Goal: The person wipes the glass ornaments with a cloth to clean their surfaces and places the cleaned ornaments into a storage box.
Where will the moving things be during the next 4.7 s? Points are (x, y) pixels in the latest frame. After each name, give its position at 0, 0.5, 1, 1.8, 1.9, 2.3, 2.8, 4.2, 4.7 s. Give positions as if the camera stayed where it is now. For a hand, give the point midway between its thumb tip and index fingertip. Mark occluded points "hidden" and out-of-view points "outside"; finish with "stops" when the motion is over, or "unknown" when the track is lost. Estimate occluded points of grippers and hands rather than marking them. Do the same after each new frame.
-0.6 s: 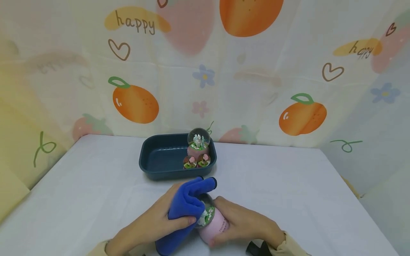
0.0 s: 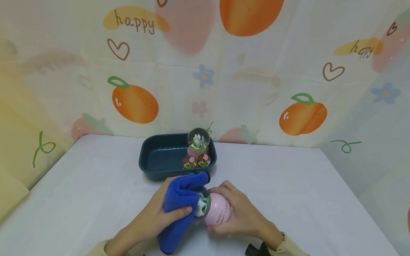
right hand: (203, 209) (205, 207) (205, 208) (204, 211) (205, 210) (207, 207) (210, 197) (207, 202) (208, 204)

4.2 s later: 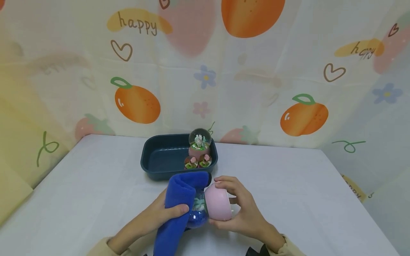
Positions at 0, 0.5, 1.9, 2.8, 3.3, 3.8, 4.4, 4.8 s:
snow globe with smooth pink base: (207, 206) (207, 206) (212, 205) (210, 208) (212, 201) (212, 197) stops
right hand: (208, 201) (209, 203) (213, 202) (213, 206) (213, 197) (212, 192) (211, 194) (210, 196)

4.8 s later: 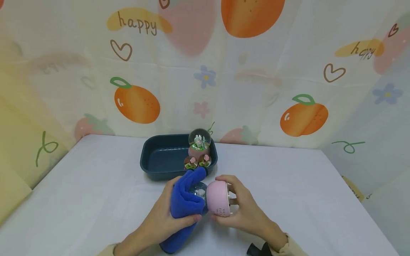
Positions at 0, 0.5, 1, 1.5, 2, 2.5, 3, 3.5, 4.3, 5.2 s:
blue cleaning cloth: (183, 209) (179, 211) (179, 213) (179, 211) (180, 211) (178, 212) (176, 212) (178, 212) (179, 211) (174, 214)
snow globe with smooth pink base: (208, 198) (205, 204) (206, 209) (205, 203) (207, 203) (204, 209) (205, 209) (205, 211) (206, 203) (204, 214)
right hand: (210, 196) (207, 206) (204, 213) (206, 203) (206, 202) (204, 211) (206, 214) (205, 213) (206, 201) (204, 219)

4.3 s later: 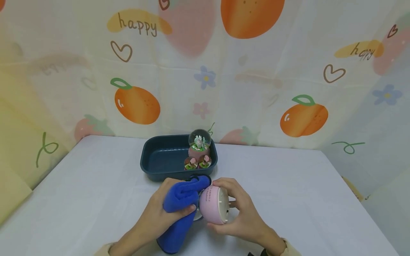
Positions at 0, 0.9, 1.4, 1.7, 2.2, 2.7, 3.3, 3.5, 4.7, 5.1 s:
snow globe with smooth pink base: (206, 204) (204, 215) (203, 215) (205, 209) (207, 208) (204, 215) (203, 217) (204, 213) (201, 221) (207, 214)
right hand: (206, 201) (204, 220) (204, 220) (202, 208) (204, 205) (204, 217) (202, 223) (203, 215) (203, 223) (207, 213)

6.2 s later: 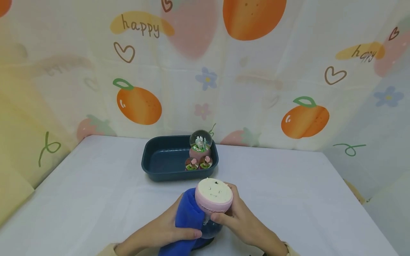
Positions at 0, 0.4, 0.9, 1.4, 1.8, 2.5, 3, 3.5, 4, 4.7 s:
blue cleaning cloth: (186, 223) (185, 220) (184, 218) (182, 214) (177, 204) (175, 209) (178, 208) (175, 207) (171, 202) (177, 204)
snow globe with smooth pink base: (212, 206) (212, 203) (212, 200) (216, 193) (214, 198) (208, 211) (209, 206) (207, 211) (207, 208) (211, 201)
left hand: (196, 206) (195, 201) (195, 199) (184, 195) (177, 189) (184, 188) (184, 190) (181, 185) (174, 182) (179, 187)
right hand: (211, 195) (207, 199) (202, 202) (209, 198) (209, 201) (202, 212) (204, 207) (203, 211) (206, 205) (211, 200)

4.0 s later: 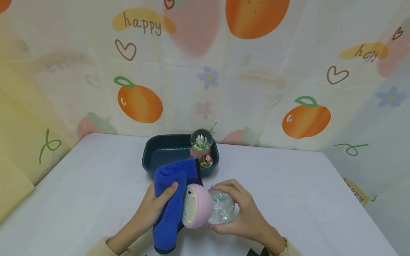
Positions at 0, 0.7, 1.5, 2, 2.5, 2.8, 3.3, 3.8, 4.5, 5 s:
blue cleaning cloth: (171, 201) (177, 202) (181, 207) (180, 206) (185, 211) (178, 209) (183, 211) (177, 210) stops
snow globe with smooth pink base: (208, 207) (211, 200) (211, 203) (210, 202) (212, 207) (210, 208) (211, 207) (210, 209) (206, 216) (208, 213)
left hand: (174, 181) (180, 186) (188, 188) (184, 186) (195, 196) (183, 186) (189, 192) (186, 189) (187, 191) (189, 195)
right hand: (206, 204) (211, 199) (209, 200) (210, 199) (206, 203) (206, 206) (207, 204) (207, 209) (206, 218) (208, 216)

